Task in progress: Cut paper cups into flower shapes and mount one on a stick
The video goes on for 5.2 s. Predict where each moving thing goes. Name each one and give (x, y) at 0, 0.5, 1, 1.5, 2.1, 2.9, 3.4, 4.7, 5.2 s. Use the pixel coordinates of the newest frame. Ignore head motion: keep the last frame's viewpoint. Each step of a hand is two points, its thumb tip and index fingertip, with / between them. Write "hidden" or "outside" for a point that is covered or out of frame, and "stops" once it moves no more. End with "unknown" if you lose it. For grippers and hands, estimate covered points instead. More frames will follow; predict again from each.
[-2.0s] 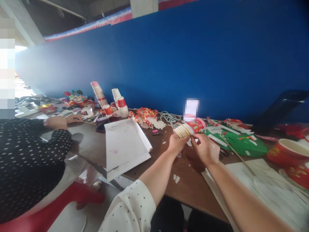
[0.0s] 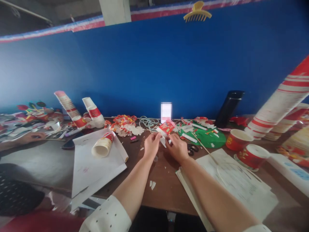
single red paper cup: (166, 128) (158, 133) (159, 136) (161, 137) (162, 138) (155, 136) (153, 134) (153, 130) (150, 129)
slim dark craft knife: (176, 150) (176, 150) (176, 150) (176, 150) (176, 150) (176, 150) (176, 150) (172, 125) (174, 124)
left hand: (161, 132)/(162, 134) (156, 132)/(158, 133) (157, 134)/(159, 133) (159, 134)/(160, 134) (157, 134)/(159, 133) (148, 130)/(153, 128) (146, 130)/(151, 128) (149, 130)/(149, 127) (148, 133)/(147, 131)
right hand: (167, 139)/(168, 140) (159, 147)/(159, 147) (167, 137)/(168, 134) (169, 136)/(170, 135) (185, 131)/(185, 131) (224, 197)/(224, 195) unknown

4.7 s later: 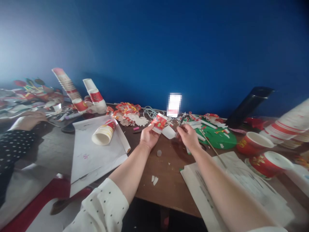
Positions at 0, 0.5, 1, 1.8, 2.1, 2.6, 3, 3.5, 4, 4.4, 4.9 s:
single red paper cup: (159, 123) (155, 122) (153, 120) (155, 119) (157, 120) (156, 120) (158, 120) (158, 120) (159, 118) (165, 119) (176, 124)
black-handled scissors: (198, 148) (198, 148) (198, 148) (198, 148) (198, 148) (198, 148) (198, 148) (190, 142) (182, 121) (183, 123) (183, 127)
slim dark craft knife: (182, 121) (184, 120) (181, 121) (177, 123) (175, 123) (178, 128) (172, 137) (172, 137) (172, 137) (172, 137) hidden
left hand: (154, 123)/(155, 120) (153, 126)/(152, 123) (153, 125)/(151, 124) (155, 128)/(154, 126) (157, 129)/(156, 126) (159, 128)/(158, 125) (160, 128)/(159, 126) (160, 128)/(159, 126) (162, 126)/(162, 124) (169, 129)/(169, 127) (166, 126)/(169, 128)

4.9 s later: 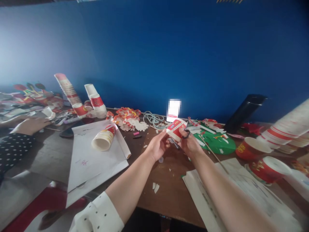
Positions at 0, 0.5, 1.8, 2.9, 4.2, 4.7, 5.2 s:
single red paper cup: (176, 130) (170, 127) (170, 128) (165, 125) (160, 123) (161, 124) (155, 121)
black-handled scissors: (185, 132) (180, 135) (179, 135) (173, 135) (162, 145) stops
left hand: (167, 131)/(170, 133) (167, 135)/(169, 134) (168, 134)/(169, 134) (163, 132)/(164, 132) (157, 128)/(158, 134) (158, 128)/(160, 134) (150, 129)/(151, 129)
right hand: (180, 128)/(176, 126) (174, 134)/(175, 127) (175, 133)/(173, 128) (174, 133)/(173, 129) (159, 145)/(162, 144) stops

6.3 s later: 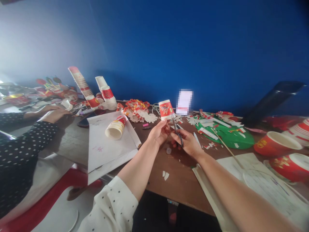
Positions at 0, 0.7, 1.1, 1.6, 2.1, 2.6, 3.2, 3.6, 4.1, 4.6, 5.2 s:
single red paper cup: (166, 110) (172, 114) (170, 112) (167, 113) (169, 113) (168, 114) (164, 112) (168, 113) (169, 115) stops
black-handled scissors: (176, 130) (178, 131) (175, 134) (178, 132) (174, 136) (173, 137) (174, 136) (176, 129) stops
left hand: (166, 119)/(166, 120) (166, 118)/(167, 120) (165, 119)/(167, 122) (161, 120)/(163, 121) (165, 117)/(167, 122) (163, 118)/(165, 122) (160, 118)/(162, 121) (162, 120)/(161, 122) (167, 118)/(168, 124) (168, 120)/(170, 125) (168, 120)/(171, 126)
right hand: (172, 133)/(171, 135) (172, 133)/(172, 134) (170, 137)/(170, 136) (173, 133)/(173, 133) (169, 139)/(169, 135) (168, 139)/(168, 135) (169, 137)/(169, 134) (171, 134)/(170, 134) stops

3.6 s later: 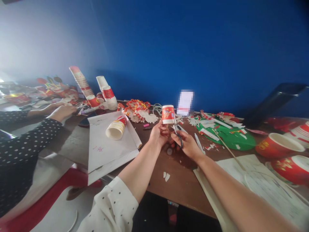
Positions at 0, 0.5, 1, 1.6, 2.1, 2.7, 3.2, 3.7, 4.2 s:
single red paper cup: (168, 114) (170, 116) (171, 114) (171, 115) (171, 115) (171, 114) (174, 119) stops
left hand: (163, 120)/(162, 123) (168, 119)/(169, 125) (169, 120)/(171, 126) (169, 120)/(172, 126) (169, 121)/(171, 125) (168, 121)/(171, 125) (172, 123)/(174, 130) (173, 122)/(176, 130) (174, 123)/(174, 129)
right hand: (172, 135)/(171, 135) (171, 136)/(171, 135) (172, 135)/(172, 134) (172, 135)/(171, 134) (171, 135)/(172, 134) (170, 135)/(172, 135) (173, 133)/(172, 133) (173, 132)/(173, 133) (175, 130)/(176, 137)

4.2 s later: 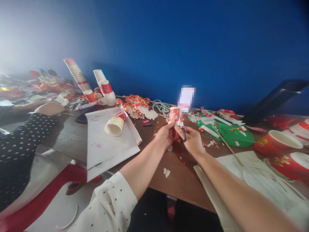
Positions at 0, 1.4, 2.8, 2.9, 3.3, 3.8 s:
single red paper cup: (175, 116) (170, 112) (170, 110) (170, 110) (169, 111) (173, 114)
black-handled scissors: (182, 127) (178, 128) (176, 133) (177, 133) (176, 132) (180, 131)
left hand: (175, 120)/(174, 125) (167, 117)/(166, 119) (168, 115)/(169, 118) (168, 115)/(169, 118) (169, 116)/(168, 118) (173, 118)/(174, 126)
right hand: (177, 127)/(177, 133) (172, 131)/(172, 131) (171, 133)/(171, 135) (171, 133)/(171, 136) (171, 134)/(171, 136) (173, 132)/(172, 130)

